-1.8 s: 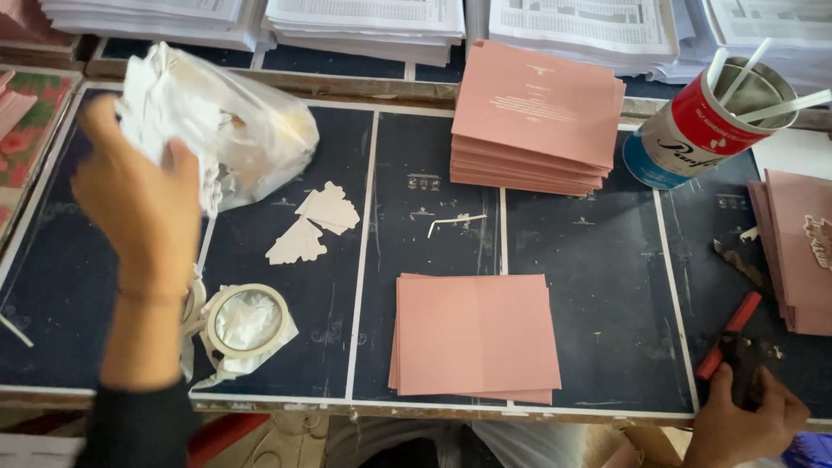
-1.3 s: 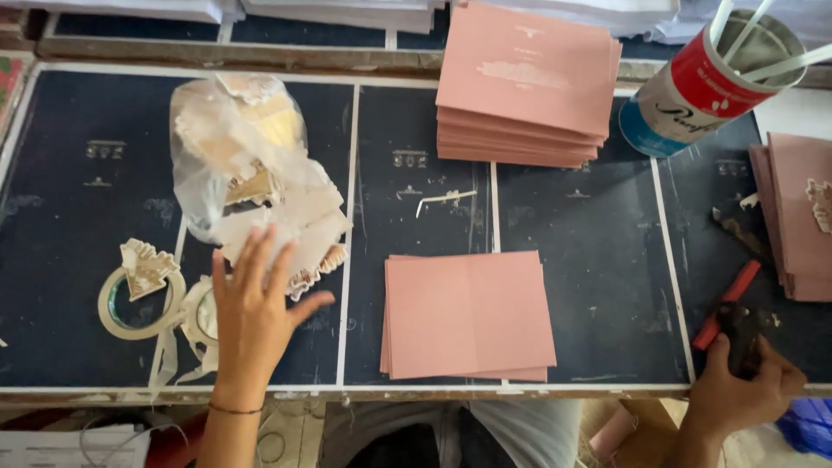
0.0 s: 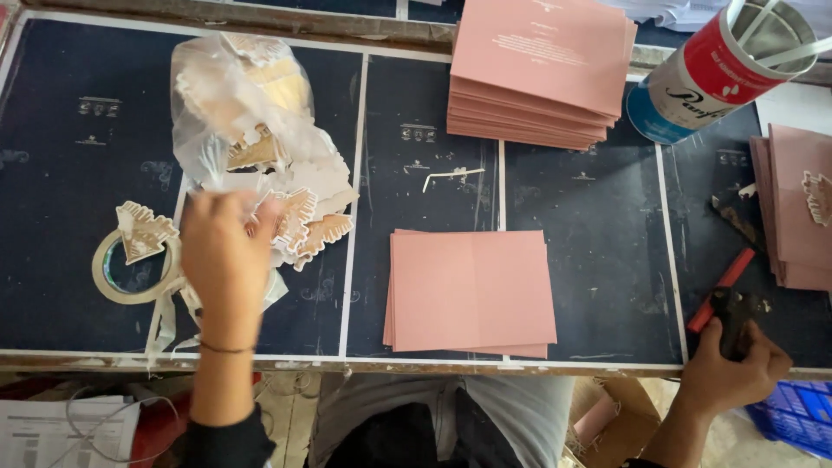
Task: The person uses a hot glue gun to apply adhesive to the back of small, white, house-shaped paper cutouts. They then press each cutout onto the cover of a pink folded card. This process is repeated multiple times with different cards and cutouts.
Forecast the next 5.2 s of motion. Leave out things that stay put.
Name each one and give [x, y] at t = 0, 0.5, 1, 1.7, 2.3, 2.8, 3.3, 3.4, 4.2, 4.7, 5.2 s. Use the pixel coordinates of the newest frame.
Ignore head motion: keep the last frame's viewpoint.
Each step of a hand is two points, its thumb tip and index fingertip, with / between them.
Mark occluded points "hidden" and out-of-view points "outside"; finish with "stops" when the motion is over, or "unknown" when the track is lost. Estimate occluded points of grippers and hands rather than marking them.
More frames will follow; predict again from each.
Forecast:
black hot glue gun: [733, 319] [801, 340] [615, 331] [590, 312] [613, 353] [591, 365] [576, 363] [567, 366] [580, 354] [565, 372] [561, 361]
gold and white house cutout: [270, 217] [288, 222] [274, 219] [504, 313] [493, 310] [496, 313] [493, 306] [489, 302] [489, 302] [481, 295] [475, 294]
left hand: [278, 203]/[253, 200] [302, 240]/[262, 221] [270, 218]/[231, 261] [493, 309]/[461, 263] [477, 317]/[478, 313] [486, 324]/[481, 319] [483, 322]/[475, 308] [479, 319]/[471, 309] [476, 318]/[470, 306] [464, 309]/[459, 299] [459, 307]/[456, 305]
right hand: [722, 319]/[749, 325] [776, 352]/[786, 357] [617, 357]/[583, 333] [517, 329]/[539, 324] [576, 362]/[558, 361] [556, 371]/[543, 374] [544, 373]/[545, 372] [540, 375]/[547, 386] [547, 364]/[558, 366] [537, 383]/[558, 396] [532, 369]/[562, 389]

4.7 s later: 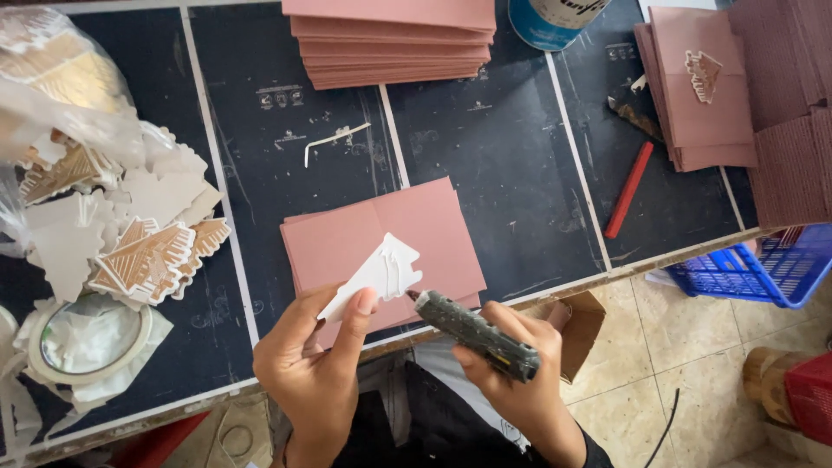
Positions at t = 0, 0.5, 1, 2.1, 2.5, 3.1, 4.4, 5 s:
black hot glue gun: [477, 335] [471, 323] [613, 213] [577, 197] [587, 196] stops
gold and white house cutout: [380, 274] [373, 273] [348, 260] [361, 266] [357, 258] [386, 250] [547, 208] [526, 221]
pink folded card: [382, 251] [382, 251] [382, 251] [382, 251] [382, 251] [382, 251] [391, 250] [389, 272]
red stick: [629, 190] [629, 190] [629, 190] [545, 177] [555, 177] stops
left hand: [363, 295]/[357, 284] [358, 294]/[356, 292] [325, 282]/[337, 277] [344, 292]/[345, 281] [342, 284]/[337, 284] [379, 287]/[382, 295] [289, 322]/[344, 265] [365, 326]/[396, 304]
right hand: [457, 349]/[487, 350] [451, 335]/[489, 342] [589, 230]/[613, 229] [561, 212]/[589, 205] [558, 218]/[579, 195] [396, 306]/[400, 291] [583, 225]/[581, 222] [564, 239]/[557, 240]

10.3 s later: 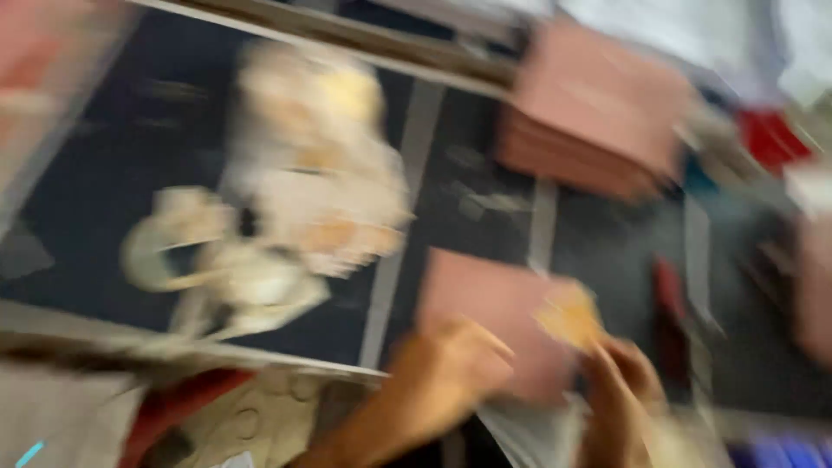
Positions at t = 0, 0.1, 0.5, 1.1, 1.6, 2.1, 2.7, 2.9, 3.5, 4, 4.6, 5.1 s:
gold and white house cutout: [569, 316] [547, 329] [531, 344] [525, 351] [522, 350] [520, 350] [519, 350] [519, 349] [517, 350] [515, 351] [515, 350] [522, 354]
left hand: [483, 346]/[487, 339] [490, 362]/[491, 352] [496, 355]/[490, 347] [496, 361]/[485, 357] [493, 358]/[484, 356] [492, 359]/[482, 357] [491, 362]/[482, 361] [491, 359]/[482, 360] [487, 361]/[478, 363] [486, 363]/[478, 363] [484, 368]/[465, 348] [579, 375]/[582, 291]
right hand: [592, 354]/[592, 346] [575, 361]/[580, 359] [560, 368]/[563, 365] [544, 370]/[551, 367] [541, 365]/[549, 367] [540, 363]/[548, 369] [538, 364]/[547, 369] [538, 364]/[546, 370] [537, 364]/[546, 371] [536, 364]/[544, 370] [532, 364]/[563, 380] [598, 403]/[620, 380]

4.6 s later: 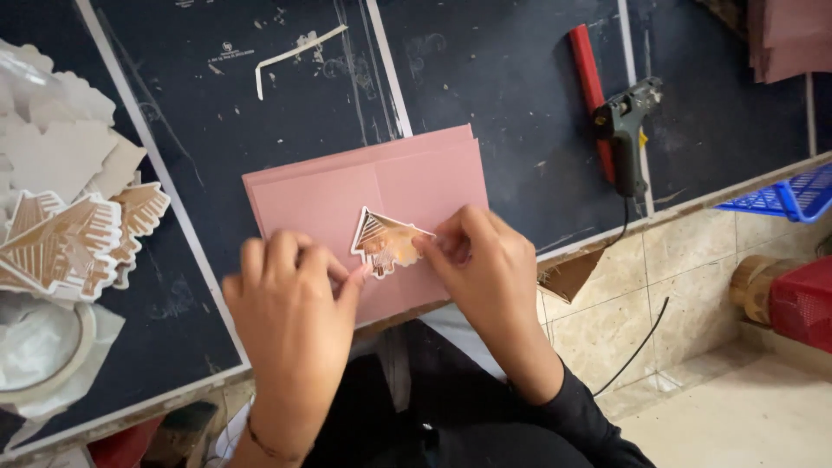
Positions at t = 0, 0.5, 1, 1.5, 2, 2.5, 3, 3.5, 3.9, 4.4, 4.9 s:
black hot glue gun: [627, 127] [627, 127] [627, 127] [638, 138] [624, 141] [626, 150] [625, 135] stops
gold and white house cutout: [387, 242] [393, 247] [400, 253] [400, 253] [400, 253] [400, 253] [400, 253] [400, 253] [400, 253] [400, 253] hidden
pink folded card: hidden outside outside outside outside outside outside outside [388, 27] [389, 9] [374, 232]
left hand: [365, 275]/[326, 272] [468, 237]/[431, 126] [451, 218]/[421, 132] [328, 259]/[313, 216] [409, 254]/[405, 228] [482, 220]/[490, 208] outside outside outside outside [385, 311]/[391, 301]
right hand: [418, 240]/[458, 242] [501, 252]/[518, 213] [516, 241]/[525, 221] [619, 179]/[657, 154] [594, 162]/[643, 140] [595, 168]/[640, 153] [602, 158]/[634, 141] [602, 158]/[636, 147] [614, 155]/[642, 143] [614, 150]/[640, 138] [624, 160]/[693, 130]

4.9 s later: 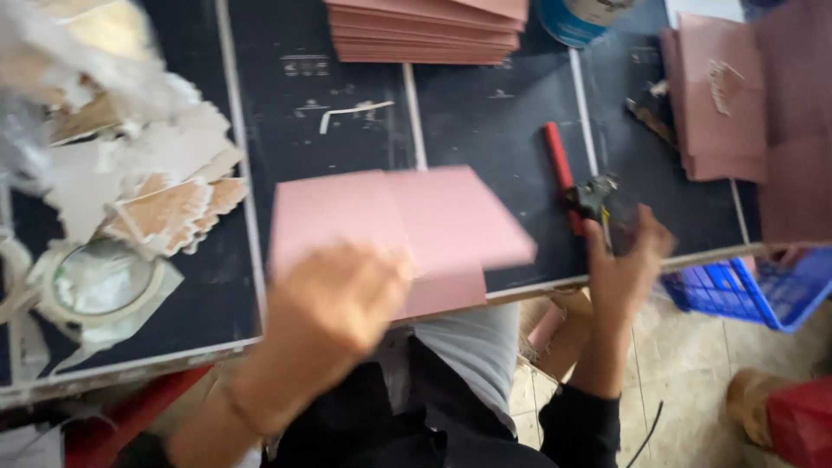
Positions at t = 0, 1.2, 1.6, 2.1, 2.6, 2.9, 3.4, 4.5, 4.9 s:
black hot glue gun: [594, 205] [610, 228] [625, 235] [495, 280] [468, 273] [468, 271] [457, 295] [458, 299] [601, 198]
gold and white house cutout: hidden [153, 214] [201, 242] [352, 233] [388, 251] [389, 253] [382, 243] [377, 243] [374, 244]
pink folded card: [397, 227] [385, 249] stops
left hand: [401, 265]/[406, 259] [168, 236]/[170, 229] [235, 264]/[223, 263] [331, 251]/[308, 267] [372, 274]/[347, 281] [374, 278]/[351, 283] [361, 267]/[336, 277] [355, 267]/[329, 276] [354, 264]/[330, 269]
right hand: [593, 223]/[644, 205] [589, 235]/[609, 231] [598, 248]/[607, 231] [473, 296]/[468, 288] [447, 283]/[459, 290] [448, 280]/[461, 287] [438, 303]/[468, 315] [440, 303]/[474, 318] [580, 216]/[602, 211]

